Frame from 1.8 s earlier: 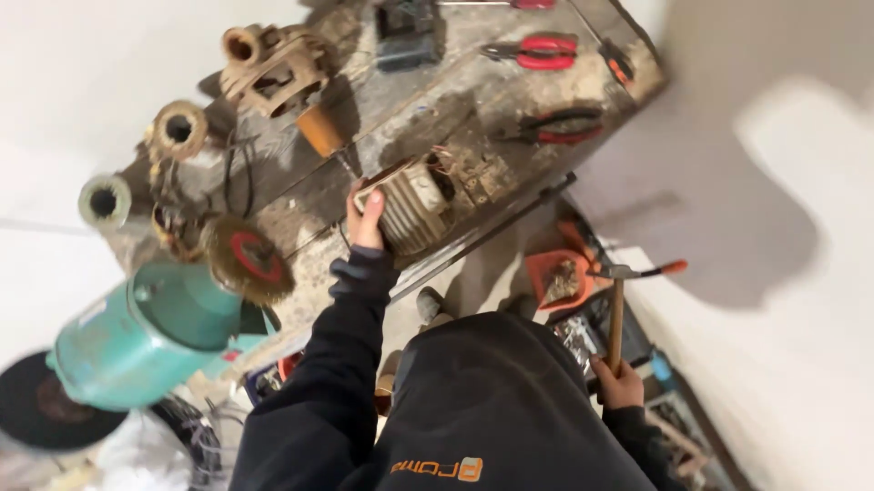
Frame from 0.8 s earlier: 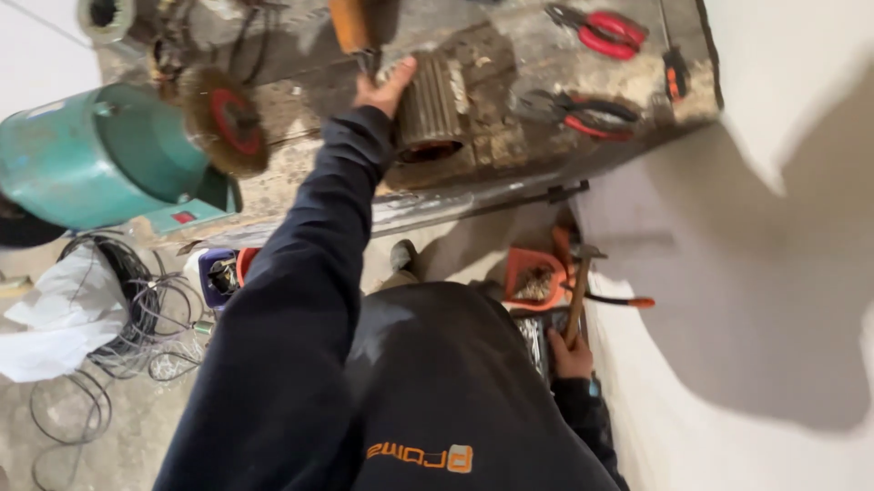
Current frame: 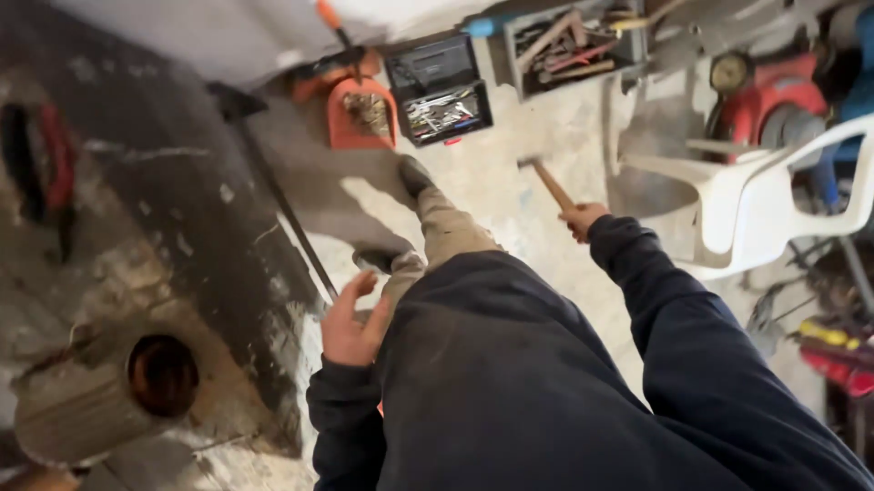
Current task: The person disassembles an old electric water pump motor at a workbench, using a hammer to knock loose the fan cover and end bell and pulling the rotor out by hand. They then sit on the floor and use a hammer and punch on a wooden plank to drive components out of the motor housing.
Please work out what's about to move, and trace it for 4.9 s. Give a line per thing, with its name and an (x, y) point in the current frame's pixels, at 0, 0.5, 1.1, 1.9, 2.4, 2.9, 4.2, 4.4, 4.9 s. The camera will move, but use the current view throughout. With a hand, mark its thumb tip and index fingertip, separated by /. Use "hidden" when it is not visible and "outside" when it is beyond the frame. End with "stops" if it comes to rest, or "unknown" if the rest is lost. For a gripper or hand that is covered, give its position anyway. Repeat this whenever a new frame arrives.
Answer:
small hammer with yellowish wooden handle: (550, 187) (550, 145) (566, 90) (566, 64) stops
short heavy club hammer: hidden (570, 76) (570, 76) (570, 76) (570, 76) (566, 76) (495, 175) (478, 169) (544, 141)
left hand: (377, 297)/(360, 273) (474, 281)/(457, 265) (508, 261)/(485, 248) (508, 241)/(494, 237) (500, 252)/(490, 247) (500, 245)/(487, 243) (501, 181)/(485, 170) (472, 192)/(463, 188) (536, 157)/(527, 149)
right hand: (559, 216)/(567, 225) (564, 159)/(567, 178) (589, 86)/(599, 88) (584, 59)/(601, 33) (526, 119)/(528, 119) (541, 94)/(555, 75) (511, 179)/(506, 191) (498, 181)/(491, 194) (546, 155)/(538, 157)

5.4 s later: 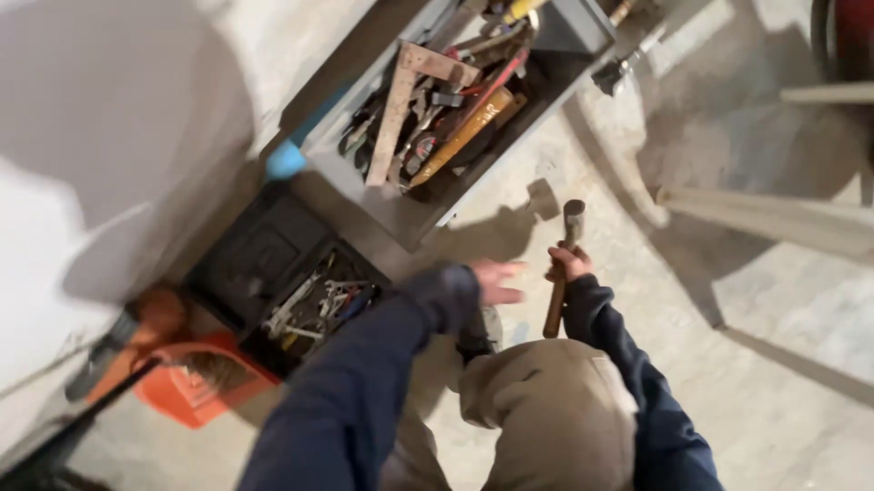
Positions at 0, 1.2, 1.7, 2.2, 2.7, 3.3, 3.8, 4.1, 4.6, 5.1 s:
short heavy club hammer: (565, 256) (568, 343) stops
grey open toolbox with tools: (453, 109) (472, 135) (471, 126) (467, 130) (473, 119) (475, 119) (448, 155) (458, 140) (456, 134) (452, 128)
weathered wooden plank: (418, 1) (418, 1) (418, 1) (418, 1) (418, 1) outside outside outside outside (766, 279)
left hand: (518, 296)/(521, 258) (457, 274)/(463, 230) (348, 99)/(324, 81) (366, 159)/(343, 143) (369, 151)/(351, 151) (363, 151)/(346, 156) (362, 150)/(345, 152) (362, 151)/(343, 142) (369, 158)/(350, 146) (363, 157)/(350, 144)
right hand: (554, 251)/(557, 248) (558, 277)/(567, 267) (570, 246)/(573, 222) (598, 293)/(600, 273) (430, 181)/(429, 115) (356, 62)/(333, 52) outside outside outside (823, 311)/outside

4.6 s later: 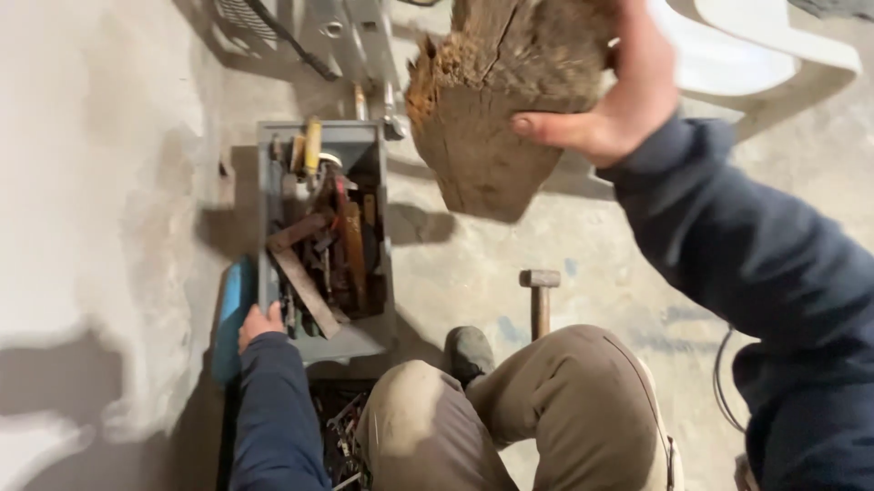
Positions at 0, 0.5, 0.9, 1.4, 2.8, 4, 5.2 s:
grey open toolbox with tools: (325, 239) (322, 239) (319, 236) (317, 236) (330, 230) (344, 238) (348, 239)
weathered wooden plank: (498, 109) (527, 144) (496, 205) (498, 236) (479, 188) (456, 188) (456, 188)
right hand: (526, 127)/(587, 0) (547, 131)/(586, 71) (527, 255)/(542, 205) (540, 297)/(541, 282) (499, 103)/(505, 93) (401, 275)/(389, 268) (333, 251)/(338, 252)

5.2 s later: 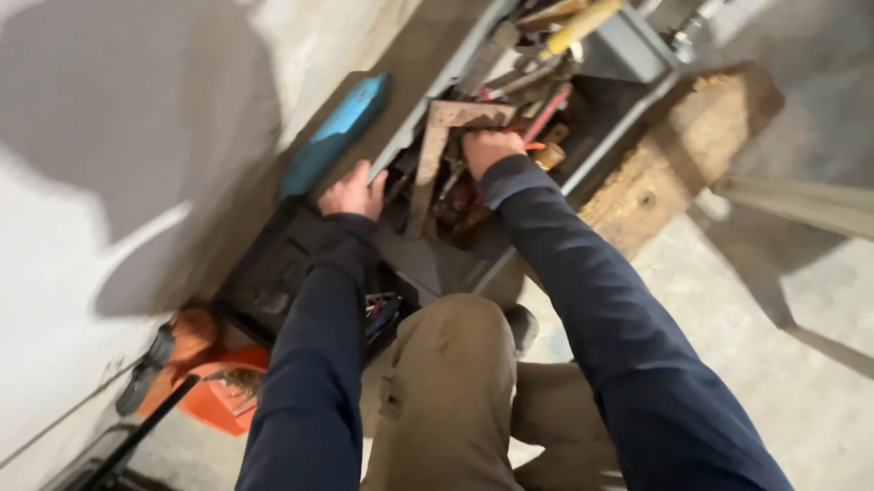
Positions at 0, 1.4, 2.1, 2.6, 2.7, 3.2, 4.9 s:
short heavy club hammer: (607, 346) (607, 346) (607, 346) (607, 346) (607, 346) (622, 367) (638, 482)
grey open toolbox with tools: (498, 143) (500, 121) stops
weathered wooden plank: (669, 161) (669, 161) (650, 208) (611, 273) (606, 272) (620, 304) (667, 367)
white plastic armchair: (806, 207) hidden hidden hidden hidden hidden outside
left hand: (384, 173)/(368, 170) (587, 325)/(607, 282) (630, 280)/(647, 221) (559, 328)/(557, 270) (565, 303)/(549, 249) (574, 333)/(577, 285) outside
right hand: (474, 144)/(477, 148) (659, 486)/(669, 473) (580, 454)/(582, 444) (596, 432)/(597, 422) (594, 431)/(595, 420) (605, 411)/(619, 404) (630, 463)/(623, 456)

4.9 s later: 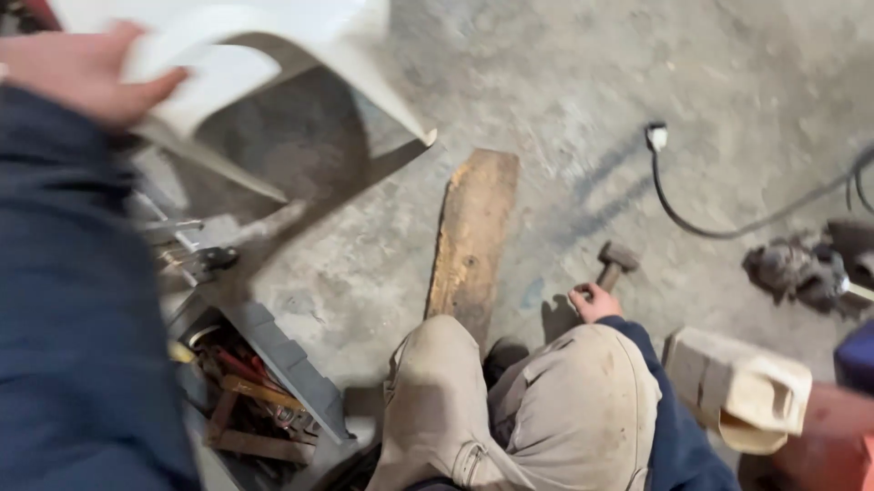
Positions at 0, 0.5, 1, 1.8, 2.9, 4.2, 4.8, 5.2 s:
white plastic armchair: (253, 41) (238, 64) (206, 35) (216, 49) outside hidden outside outside
dark metal punch: hidden hidden (605, 254) (312, 34) hidden hidden hidden hidden
right hand: (570, 291)/(577, 287) (577, 303)/(589, 297) (604, 270)/(604, 261) (296, 45)/(317, 34) unknown

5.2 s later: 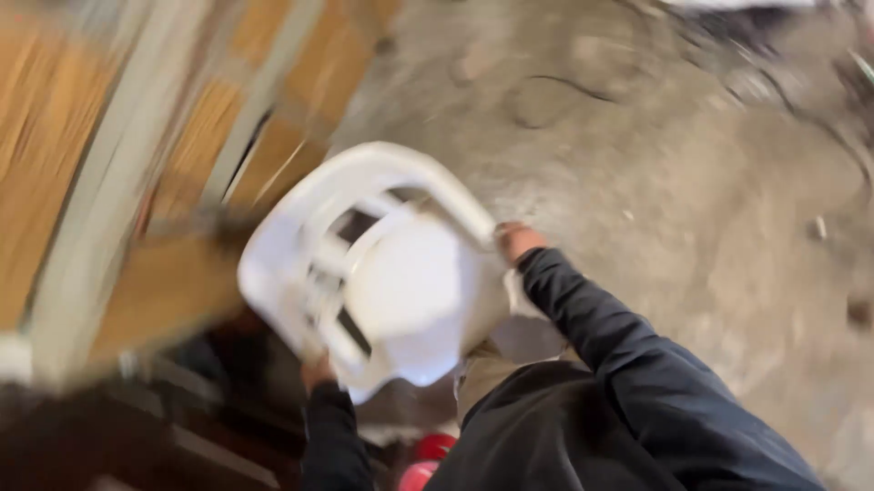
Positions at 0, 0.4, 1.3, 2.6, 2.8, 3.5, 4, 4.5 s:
white plastic armchair: (389, 273) (467, 238) hidden hidden hidden hidden hidden hidden
left hand: (323, 340)/(313, 342) (503, 299)/(504, 282) outside outside outside outside outside outside
right hand: (501, 236)/(501, 233) (663, 290)/(652, 287) outside outside outside outside outside outside

